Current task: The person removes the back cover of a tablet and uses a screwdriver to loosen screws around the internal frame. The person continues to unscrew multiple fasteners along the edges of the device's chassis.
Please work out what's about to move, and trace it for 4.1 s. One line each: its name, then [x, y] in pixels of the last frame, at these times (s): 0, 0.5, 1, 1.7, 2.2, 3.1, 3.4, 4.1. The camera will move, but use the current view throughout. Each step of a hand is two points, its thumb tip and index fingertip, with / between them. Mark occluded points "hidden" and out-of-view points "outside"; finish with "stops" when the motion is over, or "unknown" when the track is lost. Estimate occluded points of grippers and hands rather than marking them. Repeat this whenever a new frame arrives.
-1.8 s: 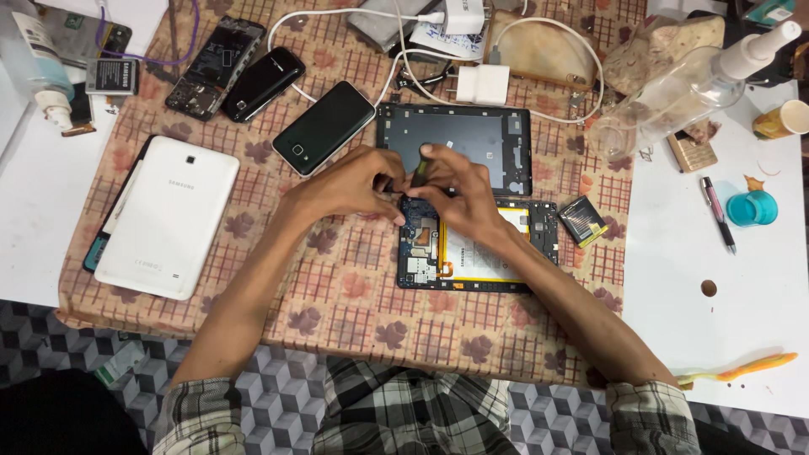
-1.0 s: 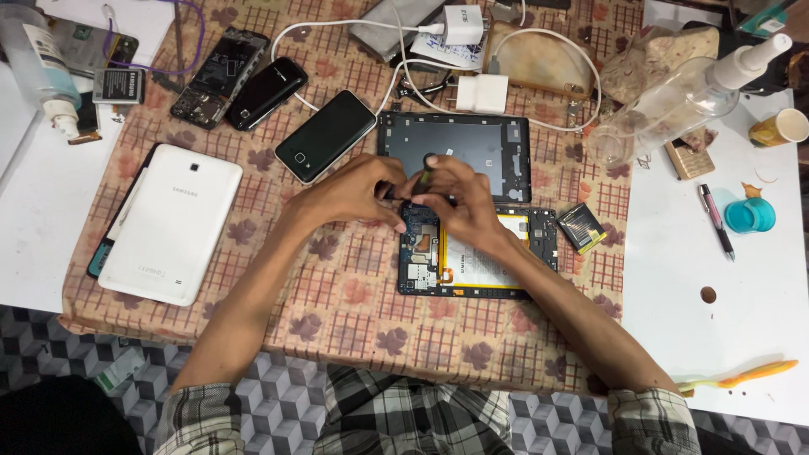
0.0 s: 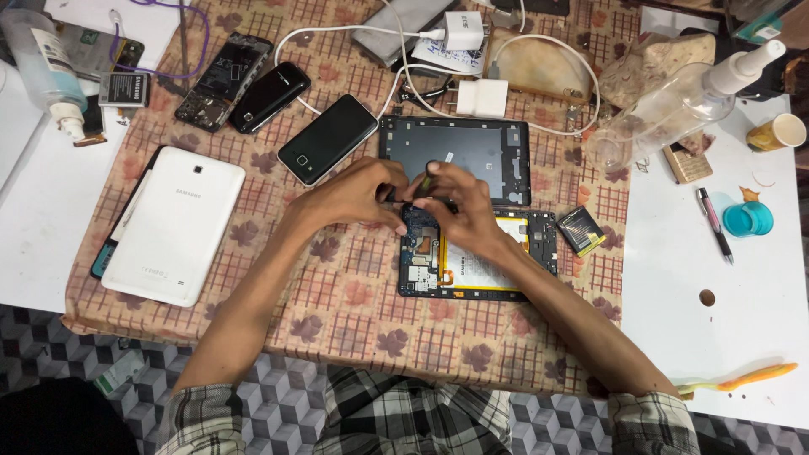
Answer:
black and green precision screwdriver: [425, 186] [422, 188] [426, 186] [423, 191] [432, 183] [472, 164] [460, 201] [442, 221]
left hand: [397, 237]/[400, 205] [397, 235]/[402, 205] [397, 235]/[399, 205] [399, 235]/[404, 205] [405, 222]/[407, 206] [417, 184]/[427, 176] [411, 189]/[432, 172] [399, 243]/[430, 199]
right hand: [412, 202]/[423, 160] [410, 217]/[431, 170] [415, 198]/[428, 161] [415, 211]/[428, 178] [421, 199]/[445, 166] [456, 178]/[501, 145] [442, 222]/[479, 177] [436, 235]/[461, 203]

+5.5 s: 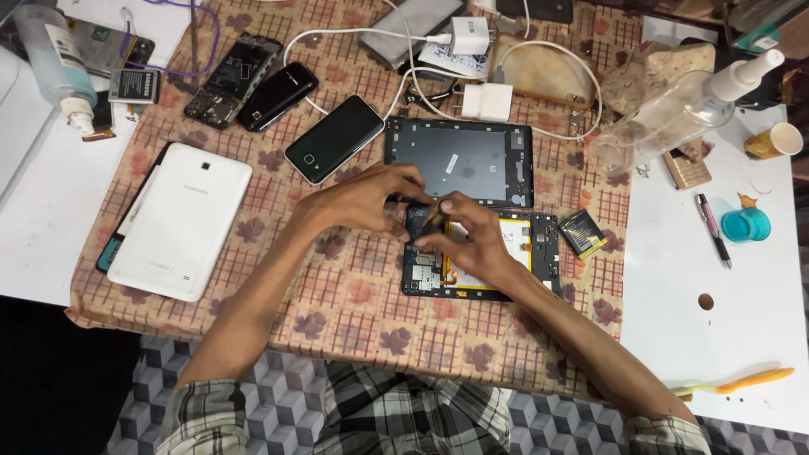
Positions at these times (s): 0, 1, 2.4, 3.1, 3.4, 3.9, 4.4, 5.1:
black and green precision screwdriver: [434, 222] [431, 238] [430, 232] [434, 227] [435, 221] [442, 219] [474, 197] [474, 196]
left hand: [400, 245]/[427, 203] [402, 245]/[424, 205] [396, 244]/[423, 205] [396, 241]/[422, 207] [397, 243]/[423, 208] [398, 245]/[430, 208] [407, 251]/[419, 235] [409, 242]/[413, 243]
right hand: [421, 240]/[439, 203] [420, 249]/[434, 230] [414, 258]/[436, 220] [417, 238]/[434, 208] [422, 238]/[441, 205] [431, 234]/[456, 206] [458, 212]/[504, 178] [457, 211]/[501, 176]

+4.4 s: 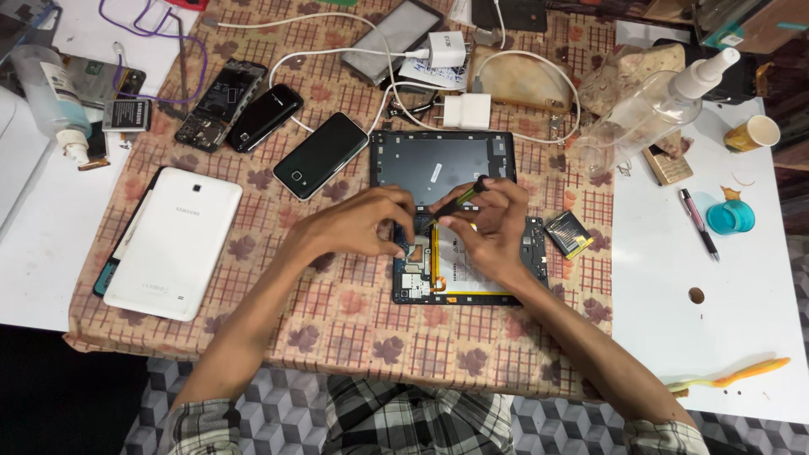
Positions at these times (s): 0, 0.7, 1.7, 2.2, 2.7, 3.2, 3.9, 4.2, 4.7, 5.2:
black and green precision screwdriver: [458, 202] [457, 202] [460, 197] [463, 194] [478, 182] [474, 189] [455, 255] [450, 257] [443, 259] [441, 260]
left hand: [396, 259]/[408, 243] [398, 250]/[402, 251] [400, 250]/[397, 245] [391, 254]/[392, 248] [402, 183]/[404, 174] [409, 254]/[424, 209] [397, 280]/[433, 209] stops
right hand: [443, 218]/[484, 182] [443, 217]/[481, 181] [447, 212]/[484, 177] [449, 211]/[486, 173] [461, 198]/[508, 155] [457, 207]/[499, 160] [453, 272]/[474, 237] [448, 272]/[467, 239] [439, 276]/[448, 245] [430, 279]/[446, 246]

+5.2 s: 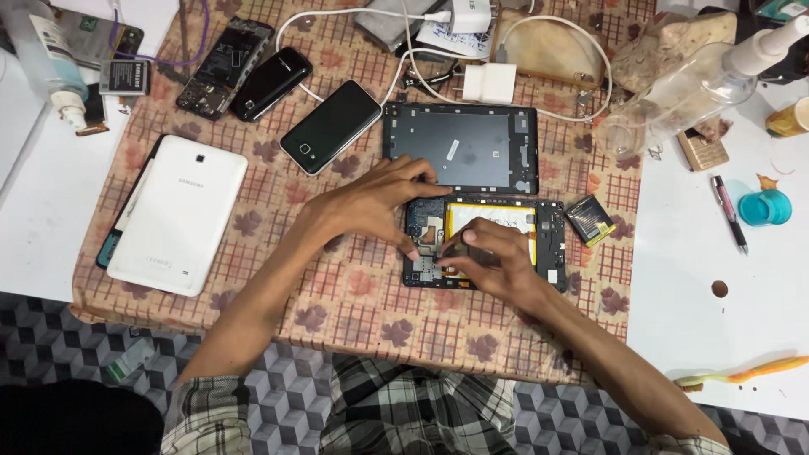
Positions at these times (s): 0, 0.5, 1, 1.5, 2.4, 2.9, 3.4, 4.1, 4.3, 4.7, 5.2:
left hand: [406, 270]/[447, 193] [407, 268]/[447, 194] [406, 271]/[445, 195] [405, 271]/[447, 195] [407, 270]/[448, 194] [406, 271]/[446, 195] [407, 270]/[448, 195] [407, 271]/[446, 195] [407, 270]/[448, 194] [407, 268]/[446, 195] [422, 272]/[450, 217]
right hand: [443, 267]/[464, 235] [443, 282]/[459, 243] [440, 271]/[458, 240] [440, 263]/[450, 234] [445, 262]/[464, 232] [448, 279]/[475, 236] [452, 259]/[471, 227] [453, 267]/[472, 233] [453, 261]/[472, 227] [452, 268]/[474, 236] [453, 261]/[481, 227]

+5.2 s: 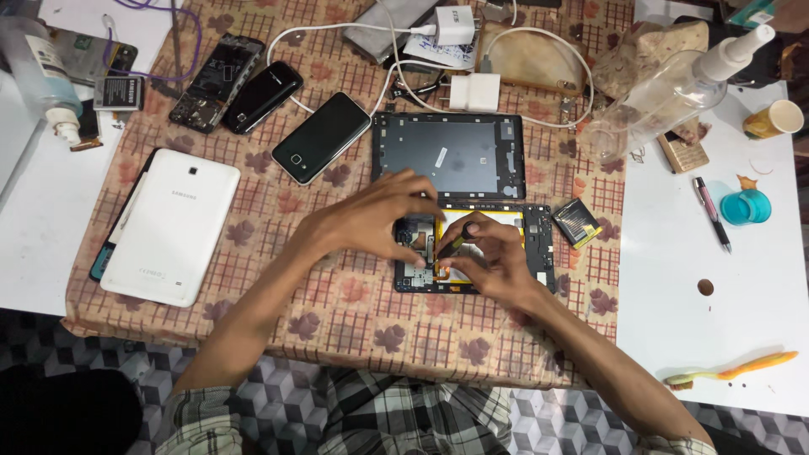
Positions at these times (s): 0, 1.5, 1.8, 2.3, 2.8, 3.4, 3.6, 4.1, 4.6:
black and green precision screwdriver: [455, 244] [487, 225] [488, 224] [516, 206] [532, 190] [524, 190] [505, 206] [460, 254] [452, 265]
left hand: [414, 276]/[441, 221] [420, 260]/[426, 260] [429, 263]/[433, 254] [408, 237]/[414, 238] [415, 173]/[416, 172] [447, 143]/[452, 134] [436, 174]/[457, 164] [388, 274]/[459, 228] [394, 273]/[458, 226]
right hand: [445, 264]/[471, 230] [471, 244]/[512, 208] [472, 244]/[513, 208] [490, 221]/[550, 186] [506, 206]/[569, 163] [498, 209]/[558, 160] [486, 222]/[537, 173] [451, 271]/[480, 234] [444, 285]/[466, 251]

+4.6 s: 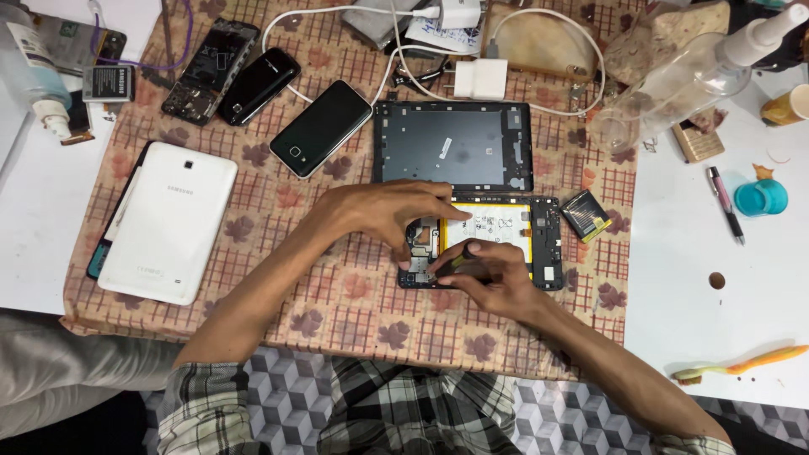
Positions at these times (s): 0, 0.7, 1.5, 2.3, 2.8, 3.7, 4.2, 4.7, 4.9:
black and green precision screwdriver: [454, 262] [479, 234] [448, 262] [433, 284] [426, 290] [424, 283] [424, 285] [423, 283] [424, 278]
left hand: [395, 268]/[460, 220] [393, 271]/[458, 222] [398, 270]/[459, 224] [396, 270]/[459, 219] [396, 271]/[460, 219] [392, 238]/[449, 195] [391, 239]/[444, 197] stops
right hand: [446, 282]/[468, 248] [464, 254]/[506, 196] [441, 280]/[460, 245] [427, 299]/[438, 281] [422, 298]/[427, 290] [423, 290]/[428, 279] [426, 293]/[426, 279] [427, 297]/[431, 289] [418, 289]/[426, 272]

